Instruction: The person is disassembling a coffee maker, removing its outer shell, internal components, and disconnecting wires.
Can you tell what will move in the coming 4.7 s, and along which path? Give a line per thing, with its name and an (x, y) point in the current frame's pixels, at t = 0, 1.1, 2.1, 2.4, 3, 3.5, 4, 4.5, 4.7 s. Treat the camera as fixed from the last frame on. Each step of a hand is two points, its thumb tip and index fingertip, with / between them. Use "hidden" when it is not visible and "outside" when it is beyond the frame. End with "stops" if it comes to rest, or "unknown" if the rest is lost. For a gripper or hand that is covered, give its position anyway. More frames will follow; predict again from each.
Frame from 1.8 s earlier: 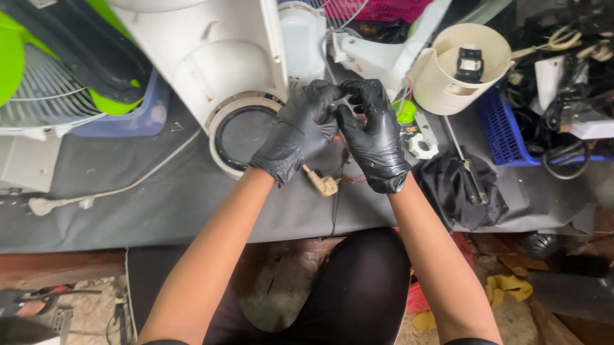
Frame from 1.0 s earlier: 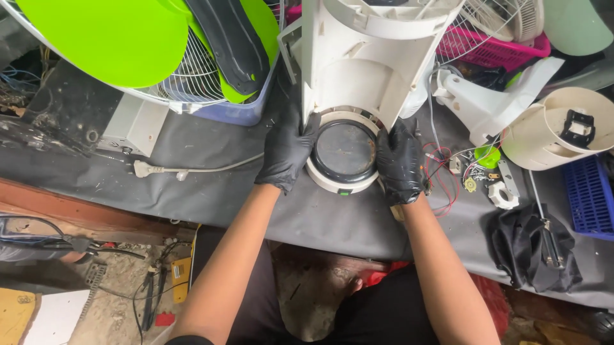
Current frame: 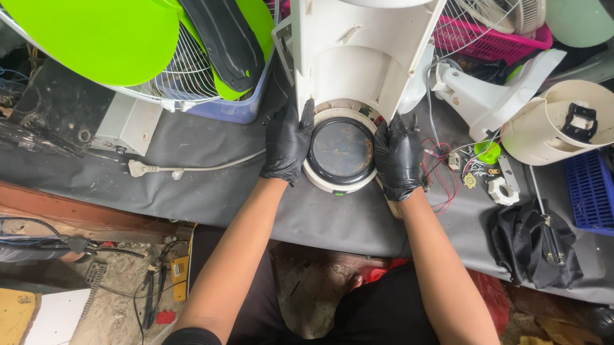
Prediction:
white coffee maker housing: (357, 50) (372, 47) (360, 46) (353, 48) (384, 48) (375, 53) (376, 49) (378, 42) (381, 40)
round coffee maker base with warming plate: (341, 149) (339, 152) (340, 154) (338, 155) (341, 154) (341, 154) (342, 157) (350, 156) (356, 157)
left hand: (315, 104)/(303, 100) (313, 109)/(310, 107) (294, 110)/(299, 97) (298, 110)/(299, 97) (317, 103)/(312, 78) (316, 106)/(310, 100) (318, 99)/(308, 92) (368, 118)/(305, 67) (381, 135)/(338, 84)
right hand: (383, 126)/(383, 115) (378, 115)/(386, 104) (381, 107)/(402, 88) (377, 110)/(400, 87) (389, 115)/(412, 91) (388, 115)/(406, 91) (379, 113)/(398, 92) (389, 129)/(405, 99) (389, 118)/(415, 94)

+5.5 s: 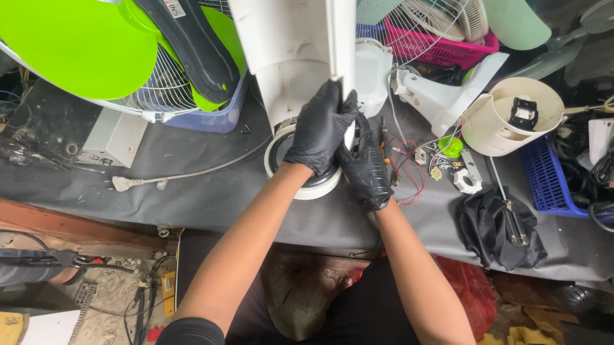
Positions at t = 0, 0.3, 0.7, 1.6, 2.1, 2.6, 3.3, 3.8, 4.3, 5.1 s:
white coffee maker housing: (299, 53) (294, 57) (292, 59) (292, 58) (295, 60) (292, 63) (283, 65) (309, 67) (308, 59) (359, 51)
round coffee maker base with warming plate: (299, 168) (300, 169) (301, 166) (310, 156) (316, 159) (307, 153) (312, 157) (307, 156) stops
left hand: (357, 95)/(345, 92) (334, 85)/(325, 89) (334, 90)/(322, 99) (334, 92)/(334, 79) (340, 109)/(340, 90) (330, 183)/(336, 133) (303, 181)/(318, 134) (314, 185)/(334, 155) (326, 182)/(342, 161) (336, 148)/(332, 115)
right hand: (330, 137)/(352, 111) (325, 151)/(342, 129) (341, 151)/(336, 143) (374, 138)/(350, 130) (362, 136)/(364, 131) (360, 135)/(363, 134) (338, 140)/(348, 100) (361, 130)/(372, 90) (353, 78)/(360, 44) (373, 77)/(401, 58)

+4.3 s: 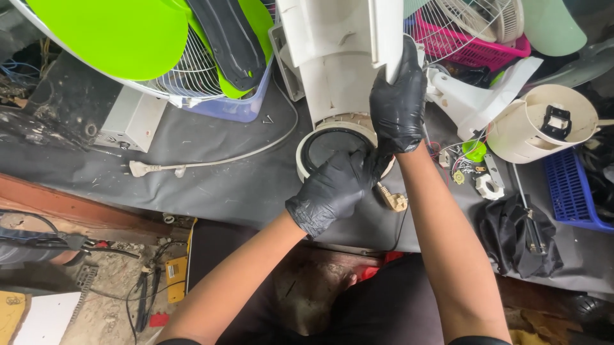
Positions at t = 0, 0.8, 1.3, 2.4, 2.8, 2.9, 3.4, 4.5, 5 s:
white coffee maker housing: (343, 50) (397, 44) (465, 44) (508, 68) (509, 68) (508, 67) (500, 69) (484, 70) (496, 63)
coiled beige power cord with plug: (393, 199) (393, 199) (393, 199) (385, 88) (377, 86) (377, 91) (379, 111) stops
left hand: (352, 178)/(370, 158) (363, 144)/(360, 109) (365, 144)/(357, 107) (371, 90)/(359, 80) (382, 90)/(373, 78) (374, 92)/(368, 84) (373, 118)/(366, 100) (398, 114)/(384, 108) (375, 118)/(377, 106)
right hand: (388, 72)/(401, 37) (410, 72)/(442, 55) (473, 75)/(492, 57) (461, 93)/(487, 102) (457, 108)/(479, 104) (460, 115)/(479, 106) (448, 104)/(462, 105) (424, 101)/(456, 108) (445, 95)/(472, 102)

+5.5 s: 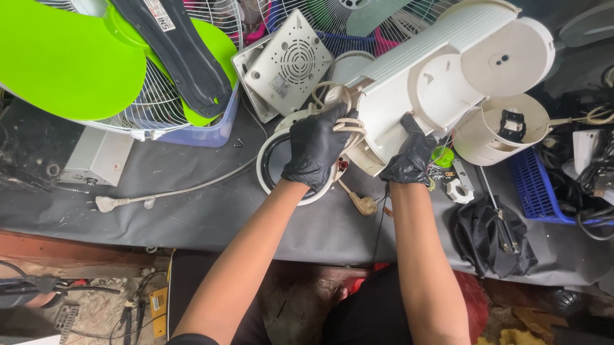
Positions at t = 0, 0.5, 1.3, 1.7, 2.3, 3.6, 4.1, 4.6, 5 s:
coiled beige power cord with plug: (345, 125) (335, 124) (333, 136) (334, 137) (330, 151) (283, 90) (296, 96) (311, 121) (317, 129)
left hand: (348, 129)/(347, 110) (343, 120)/(336, 105) (335, 123)/(332, 102) (338, 129)/(337, 108) (338, 143)/(340, 120) (264, 84)/(269, 83) (275, 97)/(276, 91) (318, 94)/(322, 79) (325, 76)/(331, 76)
right hand: (397, 104)/(412, 115) (398, 104)/(415, 114) (400, 99)/(438, 119) (400, 104)/(428, 123) (394, 109)/(412, 118) (436, 111)/(450, 107) (437, 112)/(456, 108) (433, 115)/(445, 111) (430, 113)/(439, 112)

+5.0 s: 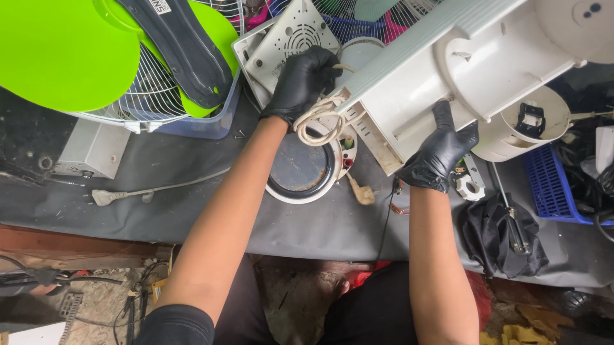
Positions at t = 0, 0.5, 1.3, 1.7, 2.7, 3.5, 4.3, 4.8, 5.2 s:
white coffee maker housing: (460, 72) (455, 75) (430, 84) (420, 82) (437, 68) (458, 16) (438, 16) (428, 21) (407, 31)
coiled beige power cord with plug: (320, 121) (306, 116) (301, 135) (274, 77) stops
left hand: (330, 63)/(336, 64) (331, 40)/(348, 41) (333, 83)/(345, 69) (283, 54)/(306, 39) (334, 77)/(327, 55) (321, 169)/(293, 108) (324, 157)/(289, 102) (321, 145)/(289, 107) (319, 143)/(291, 112)
right hand: (442, 105)/(452, 104) (440, 105)/(449, 103) (421, 110)/(434, 111) (414, 114)/(423, 111) (412, 105)/(430, 92) (434, 77)/(494, 46) (392, 64)/(406, 57) (396, 49)/(399, 60) (396, 51)/(397, 72)

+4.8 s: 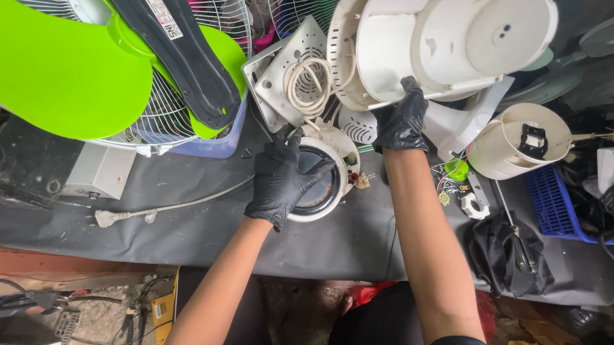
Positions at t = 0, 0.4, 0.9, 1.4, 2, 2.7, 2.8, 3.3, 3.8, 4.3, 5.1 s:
white coffee maker housing: (434, 48) (414, 56) (414, 70) (417, 75) (417, 75) (417, 75) (417, 75) (423, 61) (432, 57) (432, 71) (418, 91)
round coffee maker base with warming plate: (317, 174) (316, 176) (313, 175) (311, 173) (306, 174) (307, 175) (306, 173) (301, 170) (295, 153) (311, 166) (318, 167)
left hand: (330, 163)/(298, 126) (328, 162)/(300, 131) (326, 180)/(299, 135) (325, 216)/(287, 139) (323, 215)/(292, 141) (312, 209)/(320, 165) (309, 212)/(318, 167) (303, 198)/(309, 163) (262, 167)/(255, 150) (271, 158)/(268, 148) (302, 149)/(288, 132)
right hand: (402, 73)/(404, 81) (402, 74)/(401, 93) (402, 97)/(399, 108) (354, 165)/(359, 152) (340, 169)/(352, 147) (341, 167)/(353, 142) (353, 160)/(361, 146) (365, 131)/(369, 109) (349, 108)/(346, 85) (378, 127)/(382, 104) (397, 172)/(403, 166)

